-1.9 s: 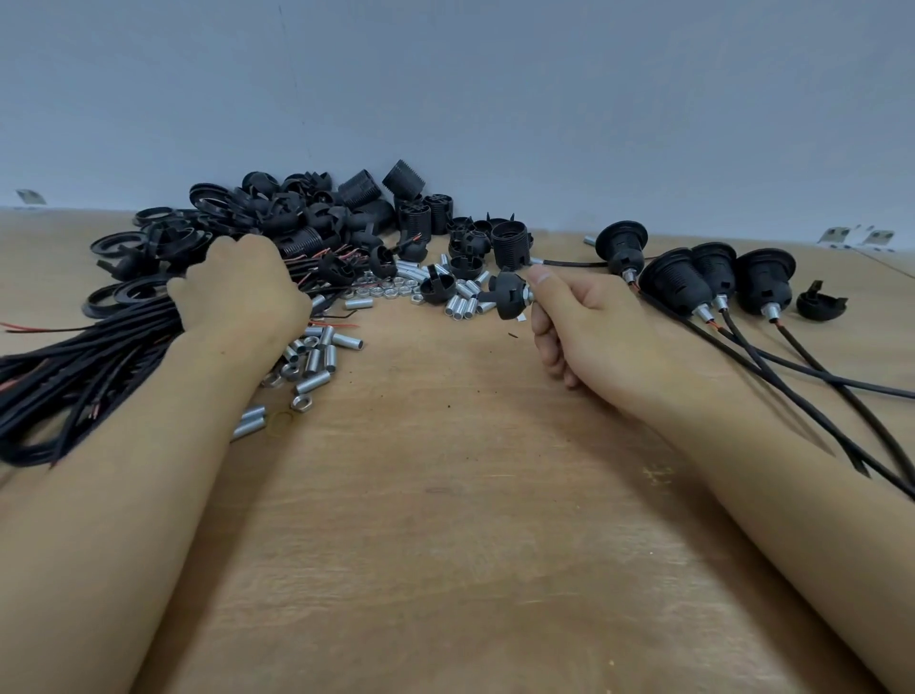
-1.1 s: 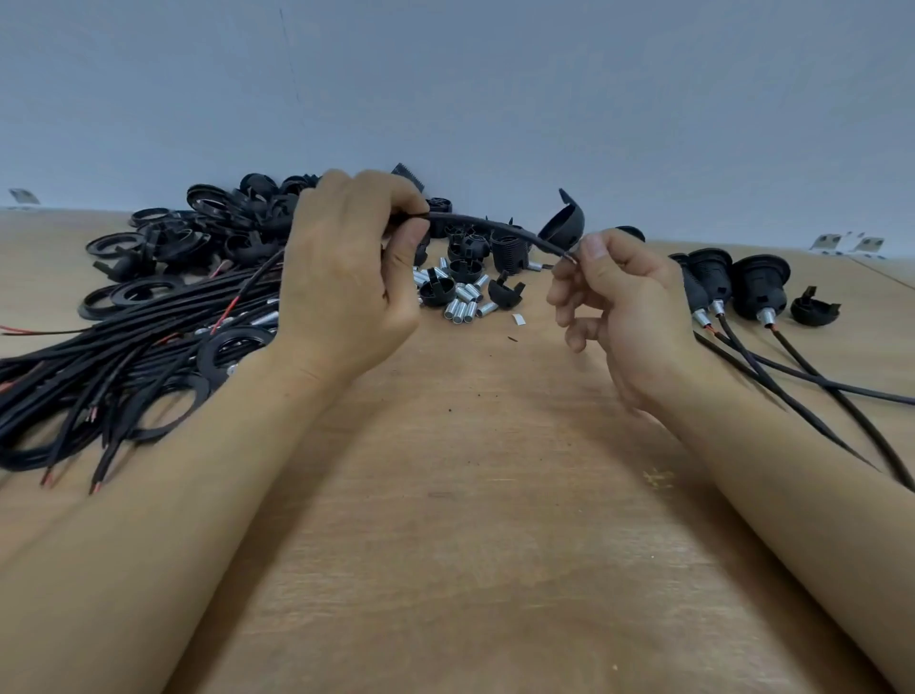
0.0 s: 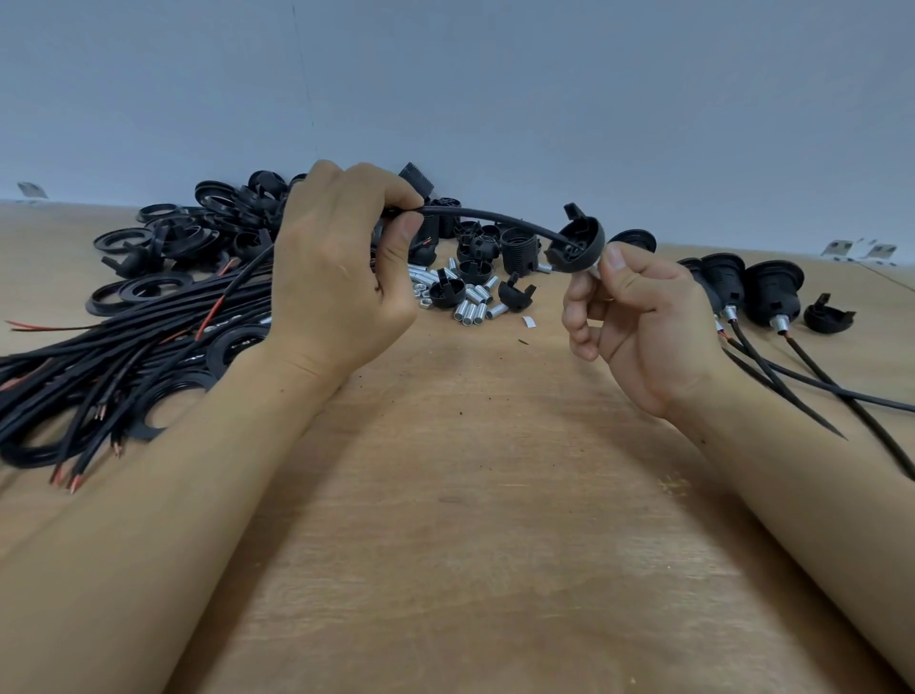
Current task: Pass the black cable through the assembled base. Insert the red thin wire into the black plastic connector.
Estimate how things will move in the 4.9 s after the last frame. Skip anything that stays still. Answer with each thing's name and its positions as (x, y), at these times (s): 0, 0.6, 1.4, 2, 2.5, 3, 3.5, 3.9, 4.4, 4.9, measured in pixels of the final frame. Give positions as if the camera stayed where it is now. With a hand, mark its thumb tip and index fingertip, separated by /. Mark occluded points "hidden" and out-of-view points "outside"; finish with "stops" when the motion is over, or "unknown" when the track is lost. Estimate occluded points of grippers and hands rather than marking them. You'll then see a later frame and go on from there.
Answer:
black base cap with metal tube: (576, 243) (568, 248) (534, 272) (596, 230) (525, 303) (595, 350) (580, 386) (576, 381) (579, 383) (577, 370)
black cable with red wire: (489, 215) (483, 229) (481, 256) (504, 215) (585, 313) (530, 347) (513, 294) (529, 273) (530, 289) (540, 267)
small black plastic cap: hidden hidden hidden hidden hidden hidden hidden hidden (311, 245) (478, 265)
left hand: (396, 215)/(400, 207) (398, 227)/(406, 222) (435, 256)/(450, 255) (422, 215)/(423, 231) (498, 295)/(498, 308) (506, 341)/(506, 353) (501, 312)/(504, 328) (441, 274)/(437, 287) (296, 265)/(300, 253) (461, 265)/(460, 238)
right hand: (595, 250)/(581, 293) (588, 251)/(578, 295) (554, 287)/(543, 300) (623, 241)/(612, 252) (510, 313)/(516, 291) (543, 344)/(538, 339) (522, 303)/(517, 316) (532, 289)/(532, 301) (527, 299)/(528, 314) (537, 278)/(538, 292)

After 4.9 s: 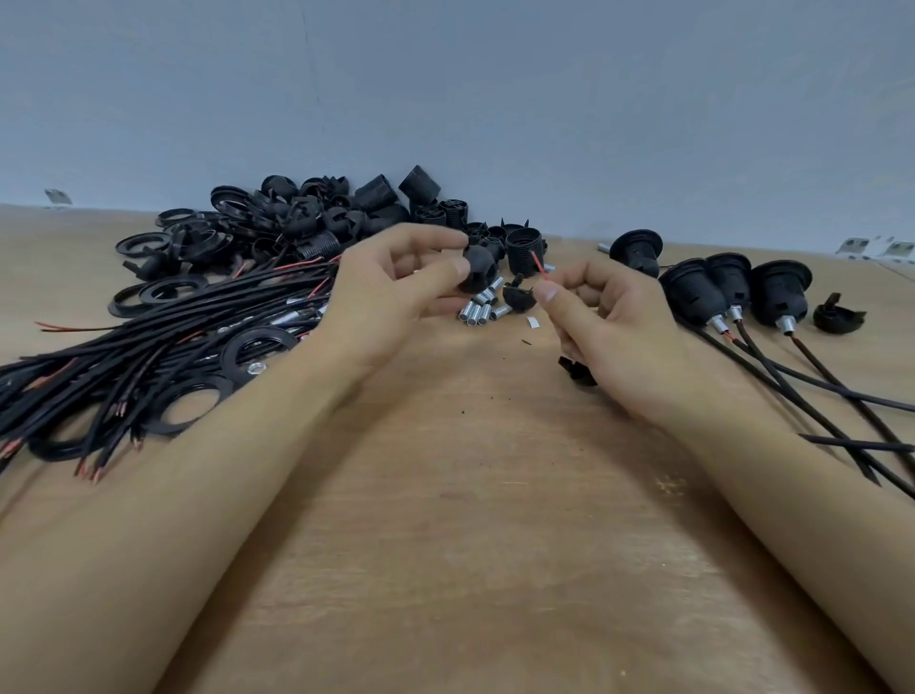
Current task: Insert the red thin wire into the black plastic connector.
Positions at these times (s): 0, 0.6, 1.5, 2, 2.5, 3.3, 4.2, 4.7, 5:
black cable with red wire: (540, 269) (579, 343) (575, 341) (574, 339) (572, 340) (571, 340) (585, 327) (533, 270) (549, 284)
black threaded socket shell: hidden hidden hidden hidden hidden (343, 243) (521, 262) (466, 305) (476, 304)
small black plastic cap: (479, 268) (402, 301) (402, 301) (402, 301) (402, 301) (402, 301) hidden hidden hidden
left hand: (463, 268)/(462, 241) (370, 286)/(368, 261) (336, 237)/(309, 245) (356, 242)/(322, 248) (336, 256)/(299, 246) (354, 245)/(348, 248) (499, 270)/(524, 237) (477, 267)/(496, 308) (485, 265)/(496, 305)
right hand: (537, 280)/(539, 294) (538, 290)/(539, 304) (538, 288)/(539, 306) (537, 289)/(537, 305) (537, 291)/(532, 306) (537, 293)/(534, 309) (566, 265)/(558, 280) (526, 285)/(529, 296) (522, 289)/(517, 302)

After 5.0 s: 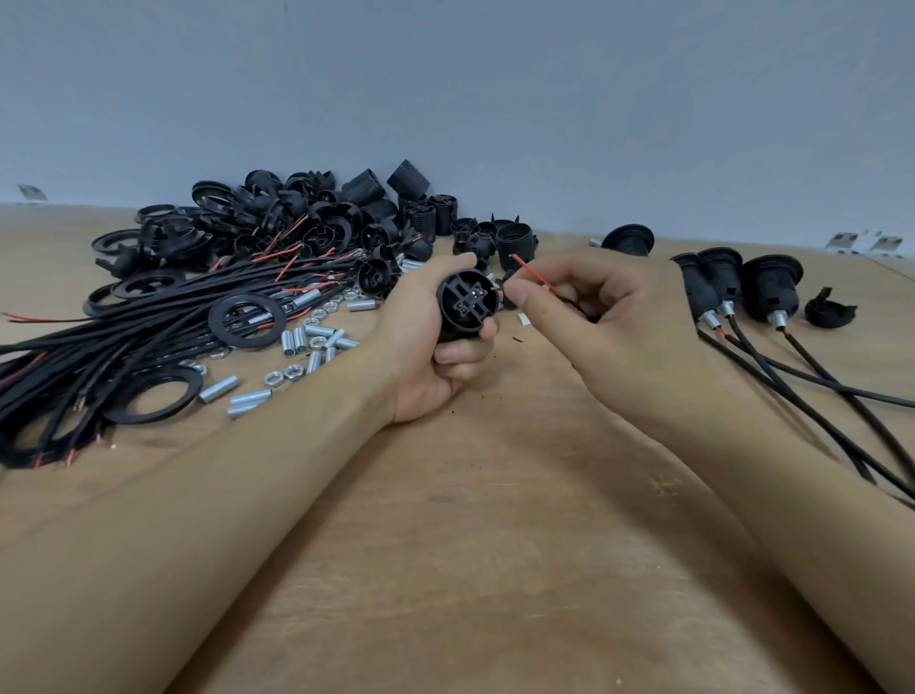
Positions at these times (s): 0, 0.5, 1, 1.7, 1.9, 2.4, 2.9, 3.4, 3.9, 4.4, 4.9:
black cable with red wire: (540, 279) (554, 297) (560, 302) (561, 312) (567, 314) (566, 317) (564, 316) (508, 272) (566, 308) (560, 317) (555, 330)
black threaded socket shell: (466, 301) (480, 310) (485, 313) (486, 316) (487, 315) (483, 317) (482, 311) (470, 288) (479, 298) (485, 311) (488, 317)
left hand: (475, 260)/(486, 302) (486, 263)/(507, 312) (479, 258)/(504, 313) (461, 260)/(487, 318) (472, 265)/(495, 316) (483, 277)/(507, 320) (482, 271)/(502, 314) (483, 254)/(486, 292) (484, 250)/(482, 303) (468, 259)/(482, 327) (457, 280)/(467, 323)
right hand: (513, 285)/(507, 298) (512, 291)/(516, 314) (516, 299)/(522, 314) (508, 303)/(514, 321) (509, 297)/(517, 315) (509, 303)/(512, 312) (508, 301)/(511, 311) (525, 274)/(512, 268) (515, 294)/(511, 303) (512, 307)/(516, 320) (503, 318)/(507, 333)

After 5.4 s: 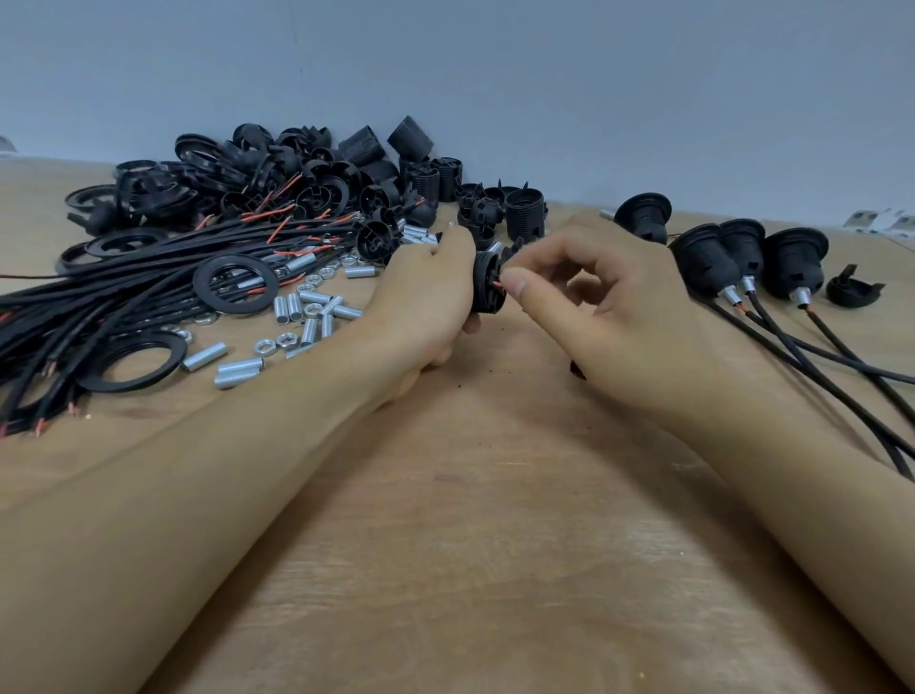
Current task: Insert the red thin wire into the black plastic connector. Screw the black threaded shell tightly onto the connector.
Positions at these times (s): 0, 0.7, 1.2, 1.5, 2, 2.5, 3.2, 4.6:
black base cap with metal tube: (576, 369) (600, 326) (576, 260) (571, 258) (551, 281) (569, 293) (562, 275) (542, 259)
black cable with red wire: (500, 285) (666, 373) (631, 269) (609, 270) (603, 288) (620, 308) (615, 298) (524, 269)
black threaded socket shell: (488, 280) (483, 279) (466, 255) (465, 259) (484, 268) (501, 266) (511, 267) (481, 257)
left hand: (459, 233)/(472, 286) (460, 228)/(469, 284) (436, 206)/(447, 258) (432, 212)/(444, 262) (462, 193)/(463, 270) (488, 211)/(496, 268) (519, 195)/(496, 264) (472, 200)/(471, 251)
right hand: (507, 272)/(505, 279) (598, 368)/(571, 312) (538, 299)/(539, 226) (542, 286)/(541, 211) (516, 320)/(530, 259) (529, 337)/(551, 289) (511, 329)/(535, 248) (499, 300)/(530, 187)

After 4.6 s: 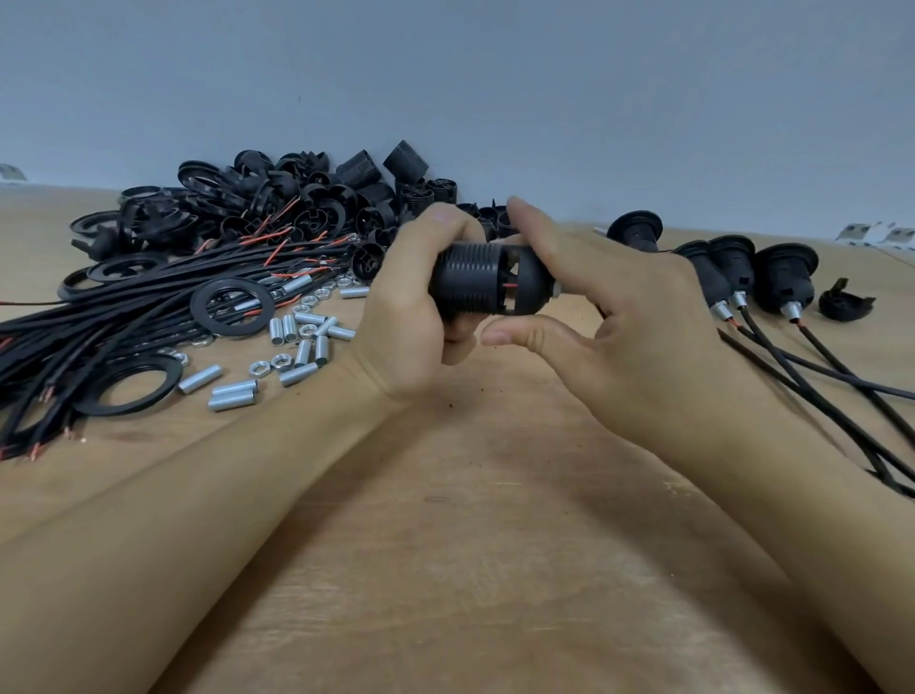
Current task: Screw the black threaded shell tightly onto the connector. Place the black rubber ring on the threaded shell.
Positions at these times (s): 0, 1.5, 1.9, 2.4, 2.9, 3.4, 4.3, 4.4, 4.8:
black base cap with metal tube: (528, 280) (518, 347) (511, 329) (523, 317) (536, 310) (573, 267) (573, 314) (575, 317) (586, 283)
black cable with red wire: (510, 291) (571, 359) (563, 342) (574, 330) (585, 325) (623, 291) (620, 332) (623, 337) (640, 363)
black threaded socket shell: (467, 279) (477, 346) (478, 328) (480, 315) (491, 307) (524, 261) (532, 303) (537, 304) (540, 274)
black ring: (232, 306) (232, 306) (232, 306) (306, 290) (389, 273) (483, 253) (496, 283) (501, 290) (510, 255)
left hand: (458, 224)/(458, 274) (426, 201)/(534, 248) (450, 190)/(526, 251) (277, 266)/(233, 254) (266, 243)/(244, 251) (486, 221)/(511, 252) (513, 290)/(512, 254) (510, 314)/(519, 250) (522, 301)/(523, 240)
right hand: (486, 321)/(515, 211) (476, 396)/(474, 360) (470, 365)/(462, 325) (482, 347)/(488, 314) (494, 339)/(507, 314) (524, 291)/(535, 240) (538, 342)/(536, 302) (535, 347)/(532, 317) (549, 298)/(538, 318)

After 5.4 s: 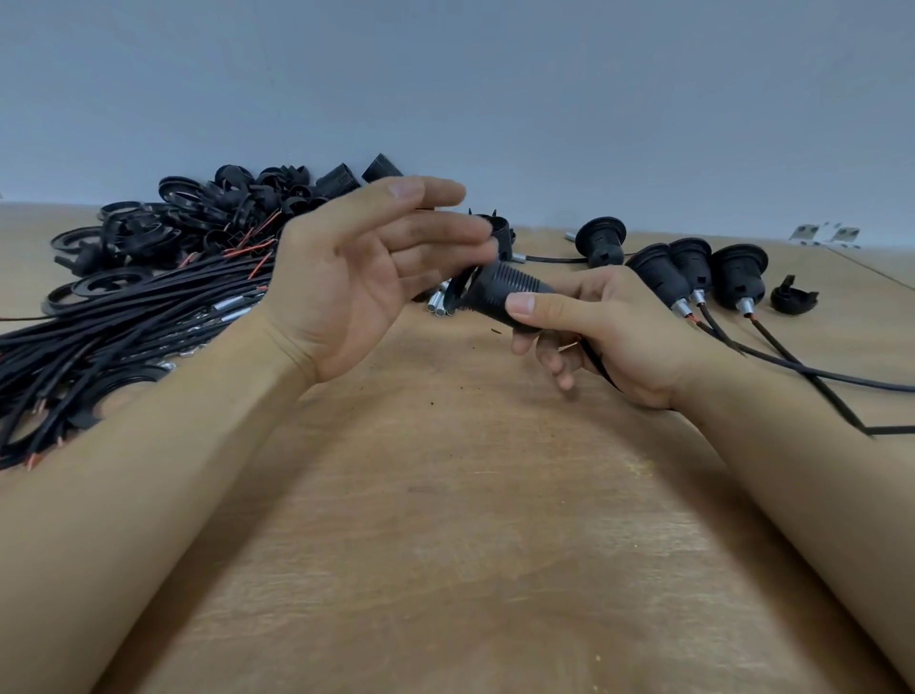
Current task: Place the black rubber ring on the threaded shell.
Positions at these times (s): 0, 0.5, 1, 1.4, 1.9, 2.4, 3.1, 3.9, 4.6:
black base cap with metal tube: (546, 292) (559, 271) (556, 270) (546, 287) (545, 303) (539, 312) (530, 317) stops
black cable with red wire: (595, 361) (616, 367) (610, 364) (836, 410) (845, 411) (908, 465) (902, 461) (907, 460) (900, 456)
black threaded socket shell: (502, 291) (520, 262) (524, 259) (509, 277) (506, 293) (501, 302) (491, 308) (495, 300) (493, 301)
black ring: (460, 286) (486, 345) (480, 280) (466, 281) (474, 278) (472, 295) (461, 303) (466, 294) (466, 291)
left hand: (413, 197)/(458, 206) (465, 282)/(470, 261) (482, 282)/(477, 307) (460, 245)/(482, 280) (480, 306)/(492, 243) (476, 285)/(491, 245) (464, 264)/(485, 219) (419, 185)/(469, 231) (418, 181)/(476, 220)
right hand: (509, 304)/(508, 328) (525, 278)/(512, 293) (529, 275)/(511, 285) (506, 307)/(499, 280) (503, 329)/(495, 276) (498, 333)/(487, 302) (489, 341)/(482, 322) (490, 333)/(486, 315) (489, 329)/(489, 322)

